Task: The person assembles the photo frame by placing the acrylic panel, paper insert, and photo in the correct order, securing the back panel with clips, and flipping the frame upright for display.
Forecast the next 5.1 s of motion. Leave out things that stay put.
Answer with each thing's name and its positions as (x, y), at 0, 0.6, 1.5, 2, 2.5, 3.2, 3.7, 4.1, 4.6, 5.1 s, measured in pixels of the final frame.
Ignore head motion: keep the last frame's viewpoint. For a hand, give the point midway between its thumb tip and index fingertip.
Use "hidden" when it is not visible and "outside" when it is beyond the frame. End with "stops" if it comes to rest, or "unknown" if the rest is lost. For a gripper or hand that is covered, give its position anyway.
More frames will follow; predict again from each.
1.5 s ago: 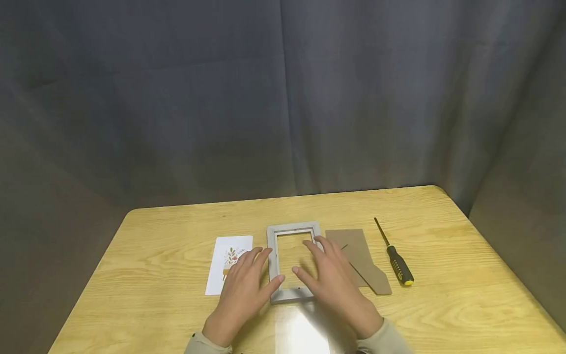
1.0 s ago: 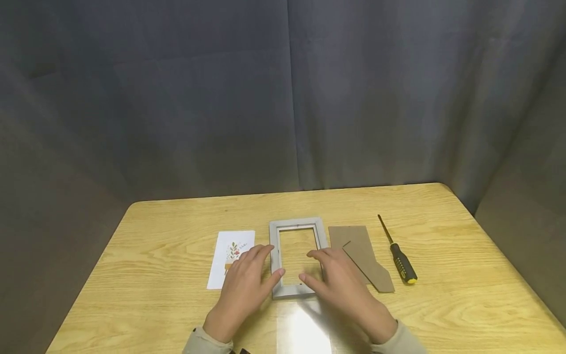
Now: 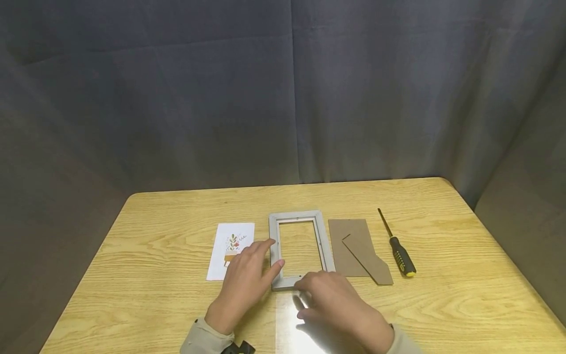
clear acrylic panel: (302, 325) (300, 326) (303, 326) (305, 317) (306, 310) (316, 288) (323, 264) (321, 245) (315, 234) (309, 227)
left hand: (281, 246) (281, 246) (284, 250) (284, 251) (284, 252) (283, 250) (283, 250) (283, 250) (282, 259) (281, 264)
right hand: (297, 297) (291, 310) (303, 324) (298, 306) (297, 275) (312, 251) (326, 228) (327, 212) (324, 198) (318, 191)

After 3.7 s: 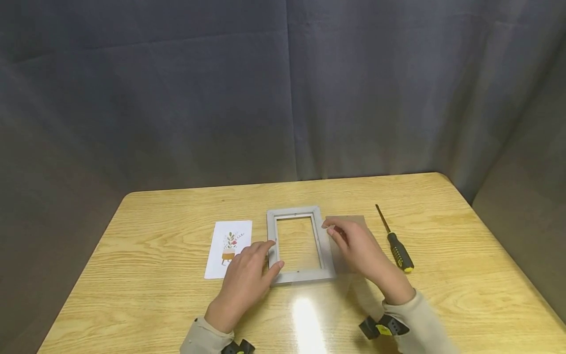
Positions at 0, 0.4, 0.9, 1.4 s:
clear acrylic panel: (321, 262) (319, 243) (313, 232) (307, 224)
left hand: (281, 248) (281, 248) (280, 256) (279, 261)
right hand: (324, 225) (325, 209) (322, 196) (316, 188)

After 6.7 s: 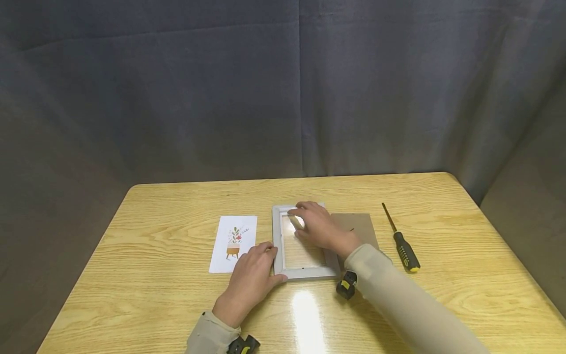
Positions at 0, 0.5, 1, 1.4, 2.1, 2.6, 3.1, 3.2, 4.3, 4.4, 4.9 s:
left hand: (284, 259) (284, 259) (284, 258) (283, 258) (284, 258) (283, 258) (285, 249) (285, 248) (288, 245) (288, 245) (279, 241)
right hand: (292, 220) (292, 223) (290, 225) (290, 220) (291, 227) (292, 226) (296, 226) (298, 226) (308, 239) stops

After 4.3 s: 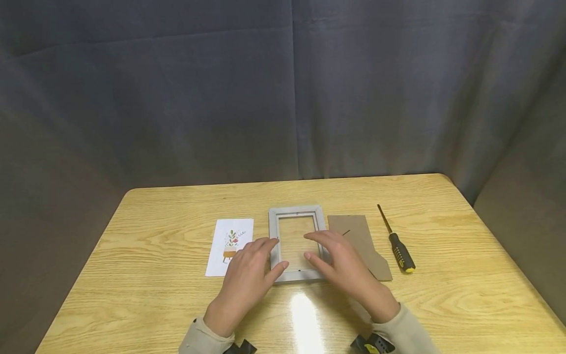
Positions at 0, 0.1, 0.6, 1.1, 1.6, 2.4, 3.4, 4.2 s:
white flower picture print: (230, 247) (230, 247) (230, 247) (230, 247) (230, 246) (230, 246) (235, 242) (241, 239)
left hand: (285, 247) (285, 247) (275, 243) (249, 234) (246, 242) (251, 251) (242, 245) (240, 239)
right hand: (304, 241) (304, 241) (303, 243) (302, 245) (299, 247) (295, 253) stops

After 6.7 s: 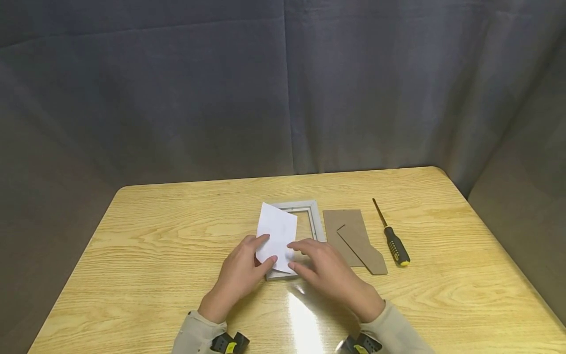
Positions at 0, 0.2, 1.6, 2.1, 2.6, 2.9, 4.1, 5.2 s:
white flower picture print: (276, 238) (275, 239) (285, 235) (289, 234) stops
left hand: (274, 243) (274, 247) (278, 241) (279, 240) (285, 247) (286, 250) (288, 252) (291, 258)

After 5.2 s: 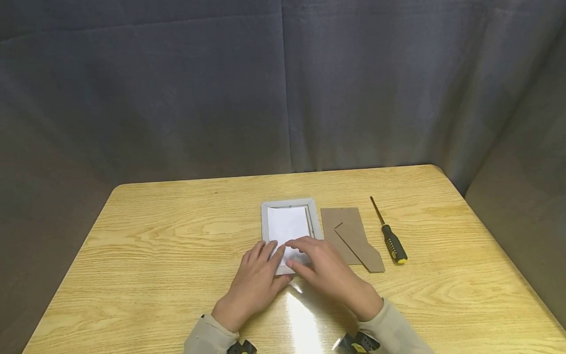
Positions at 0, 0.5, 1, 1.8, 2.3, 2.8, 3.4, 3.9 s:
left hand: (289, 256) (290, 258) (299, 266) (305, 260) (310, 256) (309, 247) (310, 248) (313, 251)
right hand: (287, 249) (287, 249) (284, 251) (311, 226) stops

